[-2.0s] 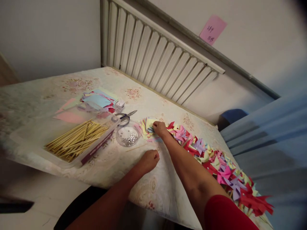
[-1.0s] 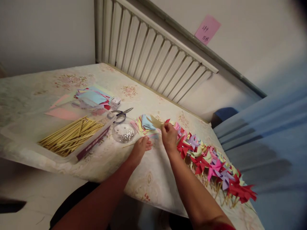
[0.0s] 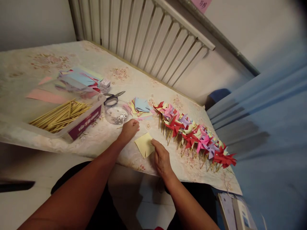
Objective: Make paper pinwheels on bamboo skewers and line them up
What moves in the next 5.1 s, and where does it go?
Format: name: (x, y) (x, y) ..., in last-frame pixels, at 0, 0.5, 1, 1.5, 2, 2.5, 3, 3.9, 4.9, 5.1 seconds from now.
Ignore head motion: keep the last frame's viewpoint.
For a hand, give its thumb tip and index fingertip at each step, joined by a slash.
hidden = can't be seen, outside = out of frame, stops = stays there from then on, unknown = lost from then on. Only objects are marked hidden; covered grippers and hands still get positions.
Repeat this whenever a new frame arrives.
pale yellow paper square: (145, 145) (144, 142) (155, 155) (166, 168) (171, 162) (171, 162) (170, 162) (166, 155) stops
left hand: (139, 124)/(139, 125) (141, 125)/(142, 125) (153, 144)/(154, 138) (154, 145)/(154, 136) (154, 146)/(153, 135) (153, 145)/(153, 135) (153, 145)/(152, 136) (144, 152)/(142, 139) stops
right hand: (156, 150)/(150, 141) (138, 151)/(141, 137) (138, 152)/(138, 137) (142, 161)/(148, 144) (149, 167)/(156, 151) (153, 160)/(157, 146) (150, 161)/(153, 147) (152, 159)/(155, 147) (142, 148)/(144, 136) (143, 145)/(145, 134)

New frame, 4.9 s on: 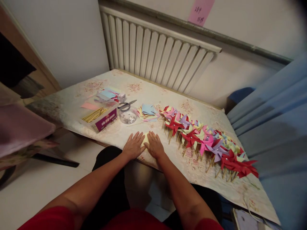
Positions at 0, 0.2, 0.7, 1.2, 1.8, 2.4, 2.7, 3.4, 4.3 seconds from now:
left hand: (145, 146)/(145, 136) (146, 146)/(145, 136) (145, 143)/(146, 135) (151, 142)/(153, 135) (148, 146)/(150, 138) (147, 148)/(149, 139) (146, 148)/(149, 138) (146, 149)/(148, 140) (151, 142)/(154, 136)
right hand: (144, 143)/(147, 134) (145, 141)/(148, 132) (148, 149)/(152, 139) (147, 149)/(151, 139) (147, 154)/(151, 143) (146, 151)/(148, 140) (143, 146)/(145, 136) (145, 144)/(148, 136) (148, 154)/(154, 142)

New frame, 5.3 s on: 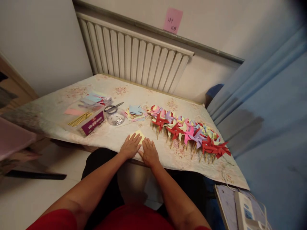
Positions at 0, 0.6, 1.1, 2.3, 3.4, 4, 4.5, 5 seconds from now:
left hand: (140, 145)/(142, 138) (138, 148)/(141, 141) (136, 149)/(138, 142) (134, 146)/(134, 139) (135, 144)/(136, 135) (136, 143)/(136, 135) (136, 144)/(135, 136) (134, 145)/(133, 137)

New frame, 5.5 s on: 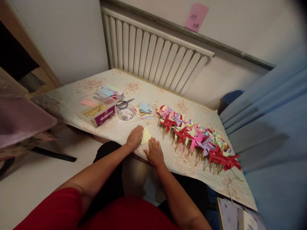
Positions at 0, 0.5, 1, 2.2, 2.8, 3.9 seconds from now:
left hand: (141, 133)/(143, 129) (145, 138)/(147, 131) (146, 138)/(147, 131) (143, 141)/(145, 133) (143, 141)/(144, 133) (136, 142)/(134, 135)
right hand: (145, 149)/(149, 140) (146, 148)/(151, 139) (142, 148)/(146, 138) (140, 141)/(142, 133) (141, 138)/(143, 131) (146, 150)/(150, 141)

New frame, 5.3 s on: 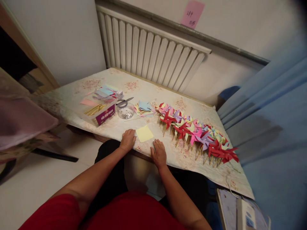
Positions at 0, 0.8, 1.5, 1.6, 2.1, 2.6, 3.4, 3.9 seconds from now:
left hand: (134, 137)/(136, 132) (156, 148)/(155, 148) (158, 146)/(156, 147) (158, 146)/(156, 147) (159, 147)/(156, 148) (156, 148)/(154, 149) (134, 130)/(134, 130) (143, 132)/(140, 127)
right hand: (153, 148)/(152, 143) (156, 147)/(154, 148) stops

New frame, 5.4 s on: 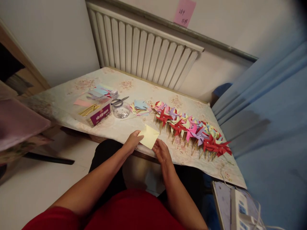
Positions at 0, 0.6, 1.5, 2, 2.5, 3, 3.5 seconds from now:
pale yellow paper square: (149, 137) (154, 145) (156, 144) (156, 145) (155, 144) stops
left hand: (145, 137)/(145, 135) (151, 148)/(150, 144) (144, 144)/(150, 143) (150, 142)/(148, 145) stops
right hand: (159, 140)/(155, 139) (153, 144)/(155, 139) (156, 143)/(156, 137) (155, 144)/(155, 137) (154, 144)/(154, 138) (154, 144)/(154, 139) (157, 140)/(154, 139)

